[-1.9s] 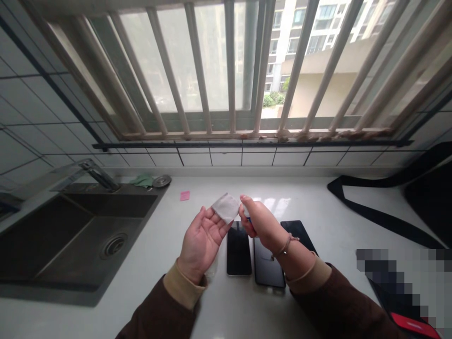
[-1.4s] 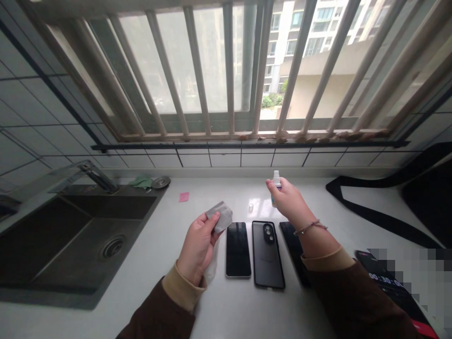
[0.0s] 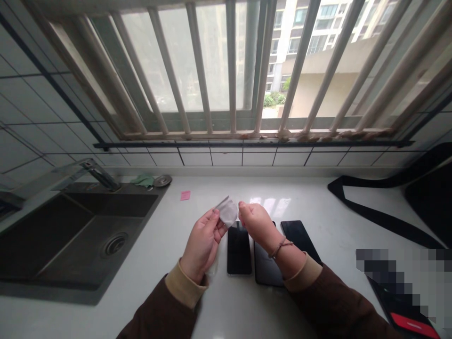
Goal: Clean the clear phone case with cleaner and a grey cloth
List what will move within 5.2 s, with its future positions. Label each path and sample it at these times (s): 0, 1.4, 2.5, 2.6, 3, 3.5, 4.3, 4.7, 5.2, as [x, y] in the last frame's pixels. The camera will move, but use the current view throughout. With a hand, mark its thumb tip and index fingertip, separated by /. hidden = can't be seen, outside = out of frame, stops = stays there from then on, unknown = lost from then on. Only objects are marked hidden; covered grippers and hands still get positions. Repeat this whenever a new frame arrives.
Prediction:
grey cleaning cloth: [227, 211] [227, 211] [230, 220] [230, 221] [231, 221] [231, 222] [247, 196] [246, 200] [243, 204]
clear phone case: [213, 265] [213, 265] [213, 265] [213, 265] [213, 265] [213, 265] [209, 248] [218, 228] [228, 225]
left hand: [223, 210]/[228, 204] [213, 207]/[228, 203] [224, 214]/[228, 213] [224, 215]/[228, 213] [223, 214]/[227, 214] [223, 211]/[229, 207] [202, 228]/[194, 233] [209, 214]/[211, 218] [215, 208]/[221, 212]
right hand: [238, 200]/[245, 224] [237, 198]/[244, 226] [262, 189]/[261, 190] [262, 190]/[261, 190] [263, 186]/[270, 181] [249, 191]/[245, 201] [252, 186]/[252, 193] [249, 190]/[250, 196] [245, 193]/[247, 198]

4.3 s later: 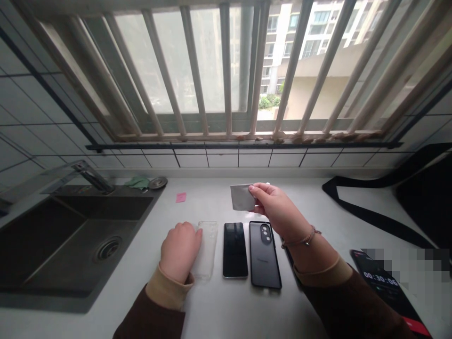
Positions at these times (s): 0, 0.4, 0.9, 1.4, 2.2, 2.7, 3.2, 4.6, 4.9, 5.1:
grey cleaning cloth: [242, 198] [241, 202] [239, 206] [234, 206] [221, 205] [217, 207] [207, 228] [210, 234] [210, 244] [221, 247]
clear phone case: [205, 250] [214, 230] [224, 227] [220, 227] [219, 232] [219, 234] [208, 225] [208, 225] [204, 223] [202, 224]
left hand: [198, 230]/[190, 236] [205, 216]/[207, 220] [211, 210]/[216, 214] [205, 208]/[220, 201] [208, 210]/[231, 209] [209, 210]/[223, 203] [194, 206]/[206, 199] [196, 208]/[208, 201] [191, 209]/[199, 198] [190, 212]/[191, 196]
right hand: [247, 188]/[247, 195] [244, 192]/[246, 198] [240, 194]/[242, 200] [236, 201]/[234, 202] [220, 221]/[212, 210] [216, 225]/[208, 212] [219, 239]/[207, 242] [226, 242]/[211, 242] [221, 246]/[210, 252] [220, 240]/[207, 236]

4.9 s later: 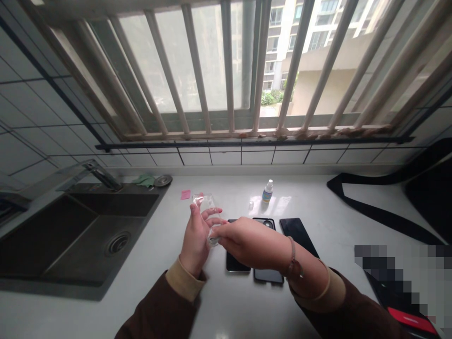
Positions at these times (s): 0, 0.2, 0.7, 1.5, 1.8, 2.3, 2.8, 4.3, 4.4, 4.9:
grey cleaning cloth: [213, 238] [224, 241] [222, 224] [242, 191] [216, 214] [218, 209] [241, 198] [228, 219] [228, 219] [233, 201]
clear phone case: [207, 218] [205, 219] [212, 221] [224, 228] [221, 227] [224, 229] [225, 227] [223, 230] stops
left hand: [194, 205]/[202, 195] [194, 208]/[195, 192] [202, 211]/[204, 194] [212, 205]/[223, 201] [211, 206]/[229, 206] [216, 206]/[230, 204] [212, 205]/[224, 204] stops
right hand: [223, 240]/[213, 246] [222, 234]/[210, 231] [221, 213]/[216, 207] [244, 191]/[247, 179] [222, 221]/[212, 206] [221, 226]/[212, 207] [243, 189]/[241, 191] [230, 229]/[223, 222] [229, 228]/[223, 222] [239, 207]/[228, 193]

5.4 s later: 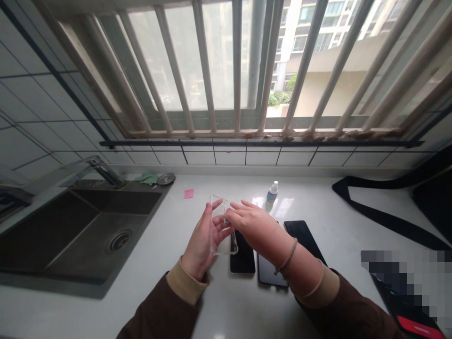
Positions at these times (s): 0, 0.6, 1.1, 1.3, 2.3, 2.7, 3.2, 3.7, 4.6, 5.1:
grey cleaning cloth: [228, 217] [225, 236] [230, 218] [251, 193] [233, 203] [240, 203] [239, 206] [233, 213] [224, 223] [223, 222]
clear phone case: [222, 225] [210, 219] [218, 223] [225, 230] [230, 239] [229, 228] [227, 226] [222, 224] [194, 214] [193, 210]
left hand: [210, 203]/[222, 201] [198, 202]/[206, 199] [208, 202]/[220, 200] [217, 206]/[231, 207] [231, 213]/[241, 216] [224, 208]/[233, 211] [217, 205]/[229, 211] [207, 205]/[221, 208] [179, 202]/[193, 196] [198, 205]/[178, 196]
right hand: [234, 223]/[227, 225] [231, 241]/[226, 235] [234, 207]/[228, 205] [254, 189]/[248, 186] [238, 205]/[227, 201] [243, 199]/[234, 197] [241, 202]/[233, 206] [233, 210]/[222, 211] [226, 221]/[218, 221] [226, 220]/[218, 222]

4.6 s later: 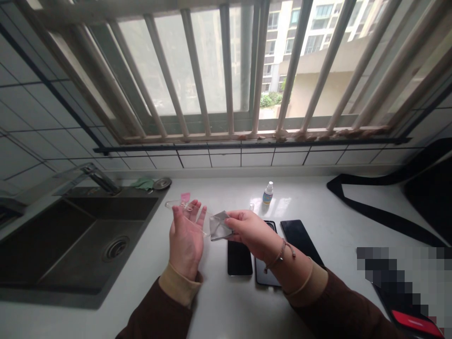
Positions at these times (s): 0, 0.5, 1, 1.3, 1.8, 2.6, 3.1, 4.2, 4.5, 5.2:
grey cleaning cloth: [220, 226] [219, 225] [242, 198] [235, 208] [223, 211] [209, 233] [200, 233] [216, 243] [239, 202] [213, 227]
clear phone case: [189, 218] [188, 214] [211, 222] [227, 240] [223, 245] [218, 237] hidden [187, 219] [215, 229] [215, 231]
left hand: [174, 206]/[189, 200] [192, 209]/[173, 201] [194, 203]/[210, 204] [223, 216]/[238, 221] [225, 217]/[236, 228] [224, 219]/[228, 218] unknown
right hand: [222, 224]/[214, 224] [222, 223]/[213, 225] [246, 195]/[238, 194] [241, 208]/[232, 213] [232, 214]/[218, 211] [219, 238]/[208, 238] [216, 244]/[200, 244] [219, 240]/[211, 243] [240, 202]/[230, 198] [222, 238]/[212, 238]

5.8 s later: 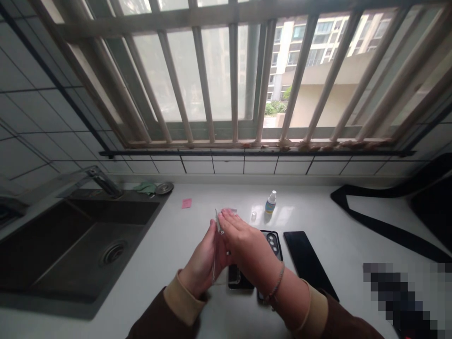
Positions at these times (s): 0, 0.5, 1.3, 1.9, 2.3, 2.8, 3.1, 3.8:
grey cleaning cloth: [222, 224] [209, 239] [218, 223] [209, 243] [222, 217] [206, 252] [221, 235] [249, 217]
clear phone case: [222, 246] [208, 231] [220, 243] [197, 236] [217, 240] [195, 229] [197, 234] [207, 247]
left hand: [219, 221]/[233, 214] [194, 216]/[205, 208] [209, 217]/[223, 208] [183, 216]/[194, 205] [207, 216]/[217, 204] [175, 214]/[185, 207] [203, 215]/[195, 208] [218, 237]/[205, 216]
right hand: [227, 235]/[214, 217] [213, 273]/[196, 257] [231, 239]/[215, 220] [221, 261]/[205, 243] [232, 235]/[217, 218] [217, 266]/[202, 257] [229, 237]/[215, 231] [256, 216]/[247, 217]

